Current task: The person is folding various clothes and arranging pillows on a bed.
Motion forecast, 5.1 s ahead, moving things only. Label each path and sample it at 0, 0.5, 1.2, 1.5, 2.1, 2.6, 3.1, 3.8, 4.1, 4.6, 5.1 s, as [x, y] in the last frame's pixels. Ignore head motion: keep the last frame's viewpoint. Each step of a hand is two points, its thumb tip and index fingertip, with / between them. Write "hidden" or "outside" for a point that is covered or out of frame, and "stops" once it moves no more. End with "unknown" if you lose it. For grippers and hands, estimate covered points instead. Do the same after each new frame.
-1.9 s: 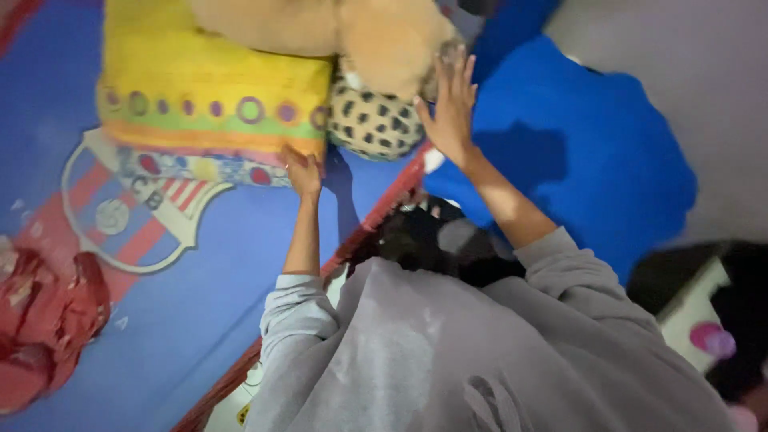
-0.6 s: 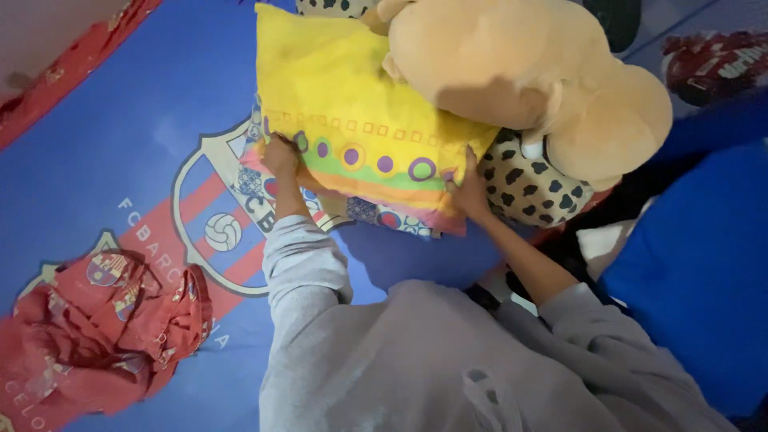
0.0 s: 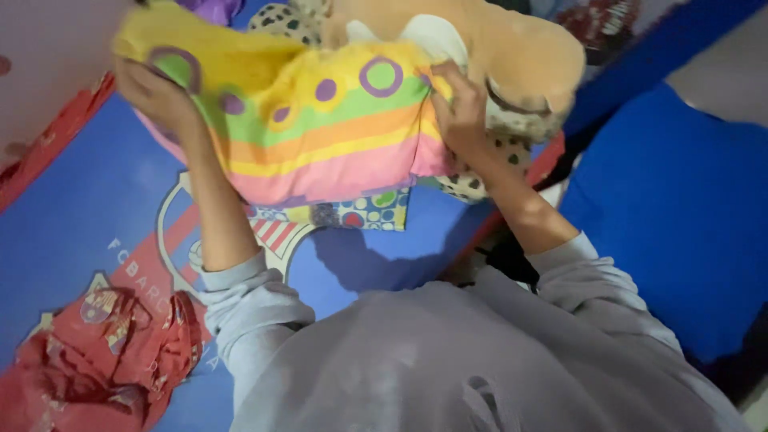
yellow pillow with colorful stripes and circles: [294, 108] [572, 49] [660, 100] [647, 107] [660, 116] [727, 216] stops
blue Mickey-patterned pillow: [354, 210] [354, 210] [354, 210] [354, 210] [354, 210] [354, 210] [342, 137] [333, 130] [333, 141] [344, 116] [624, 92]
left hand: [129, 59]/[118, 42] outside [543, 41]/[531, 14] [658, 118]/[670, 60] [603, 98]/[610, 51] [372, 139]/[346, 120] [278, 163]/[247, 154] [268, 132]/[224, 132] [262, 153]/[245, 160] [214, 90]/[194, 114] outside
right hand: [437, 91]/[434, 71] outside outside [699, 105]/[749, 72] [718, 114]/outside [481, 144]/[486, 111] [436, 174]/[450, 138] [433, 168]/[473, 131] [440, 159]/[465, 130] [481, 99]/[488, 81] outside

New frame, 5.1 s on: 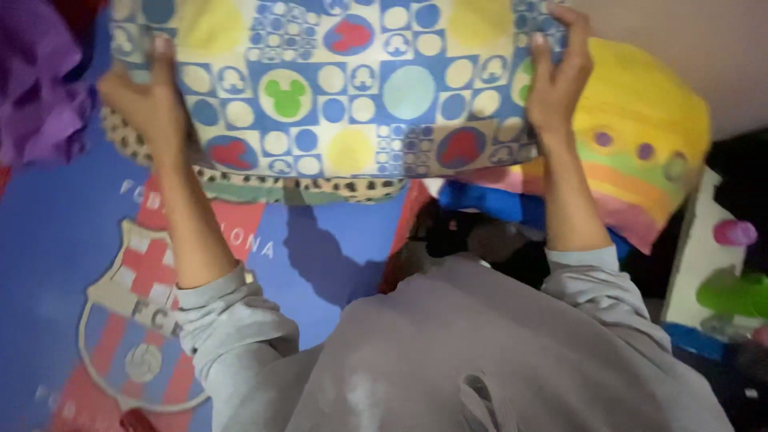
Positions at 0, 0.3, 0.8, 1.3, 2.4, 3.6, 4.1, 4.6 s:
blue Mickey-patterned pillow: [348, 66] [550, 70] [622, 96] [581, 98] [544, 123] stops
cream patterned bolster: [158, 29] [158, 29] [158, 29] [158, 29] [293, 100] [193, 70] [355, 11] outside
left hand: [158, 49]/[129, 48] [331, 24]/[310, 33] [413, 68]/[387, 76] [402, 83]/[370, 73] [232, 93]/[217, 100] [64, 72]/[49, 65] outside outside
right hand: [540, 38]/[551, 19] [692, 67]/[708, 49] [709, 106]/[725, 90] [665, 122]/[693, 102] [384, 134]/[387, 100] [377, 90]/[362, 79] outside/[607, 9] outside

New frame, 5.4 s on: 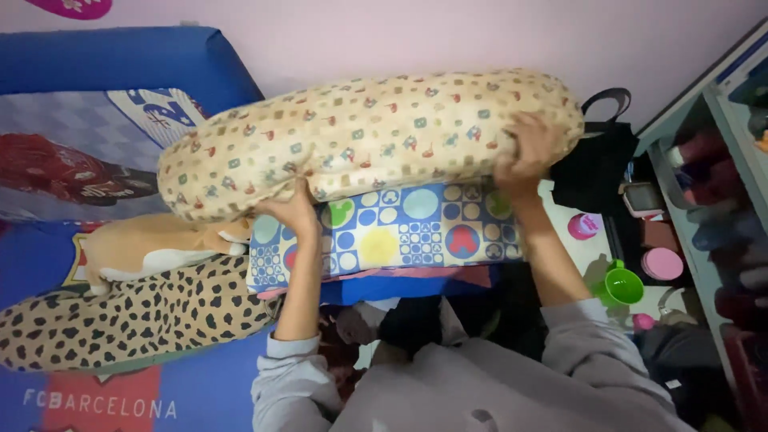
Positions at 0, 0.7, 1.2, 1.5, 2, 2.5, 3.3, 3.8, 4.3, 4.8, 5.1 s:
cream patterned bolster: [372, 138] [351, 162] [343, 253] stops
leopard-print bolster: [138, 314] [138, 314] [138, 314] [138, 314] [186, 300] [195, 297] [104, 279] [246, 101] [365, 119] [367, 137] [383, 142]
left hand: [302, 177]/[256, 184] [339, 153]/[326, 123] [228, 229]/[196, 214] [184, 304]/[155, 294] [144, 319]/[88, 331] [133, 322]/[98, 327] outside outside [283, 124]/[259, 85] [302, 164]/[281, 131] [286, 174]/[271, 145]
right hand: [510, 152]/[509, 130] [400, 153]/[406, 120] [339, 212]/[343, 168] [250, 307]/[233, 267] [287, 337]/[282, 285] [299, 305]/[294, 283] [275, 239]/[267, 230] unknown

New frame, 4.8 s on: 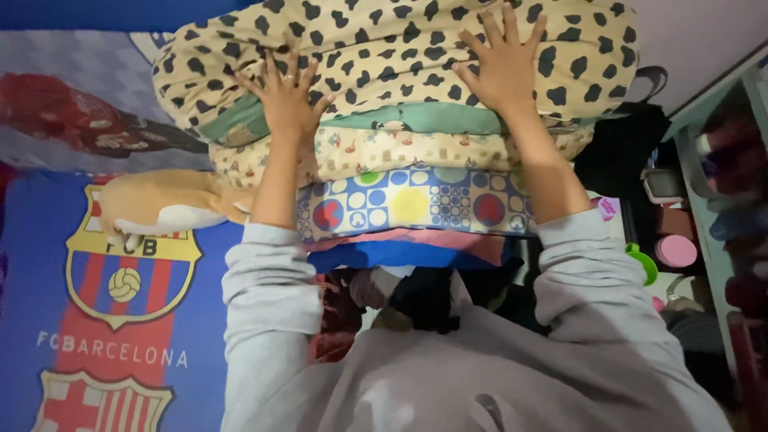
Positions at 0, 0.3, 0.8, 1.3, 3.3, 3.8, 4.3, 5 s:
leopard-print bolster: [396, 72] [387, 85] [354, 129] stops
tan and white plush animal: [168, 204] [168, 204] [168, 204] [196, 195] [345, 23] [359, 55] [364, 65] [329, 46]
left hand: [333, 94]/[311, 58] [319, 103]/[303, 71] [235, 208]/[209, 183] [230, 242]/[209, 217] [300, 7]/[288, 4] [342, 50]/[330, 55] [329, 60]/[312, 14] [325, 57]/[292, 5]
right hand: [460, 63]/[470, 35] [447, 63]/[464, 12] [276, 171]/[260, 127] [265, 208]/[274, 186] unknown

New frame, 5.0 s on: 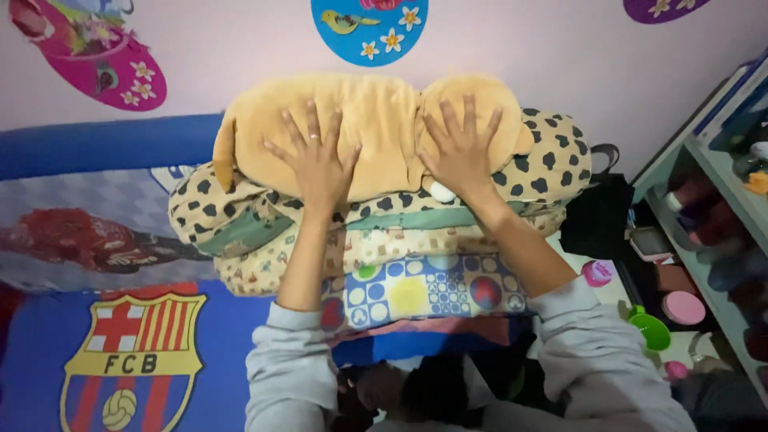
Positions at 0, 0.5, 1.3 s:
left hand: [359, 144]/[337, 109] [362, 153]/[340, 121] [379, 176]/[365, 143]
right hand: [420, 150]/[426, 113] [419, 156]/[425, 117] [427, 183]/[428, 146]

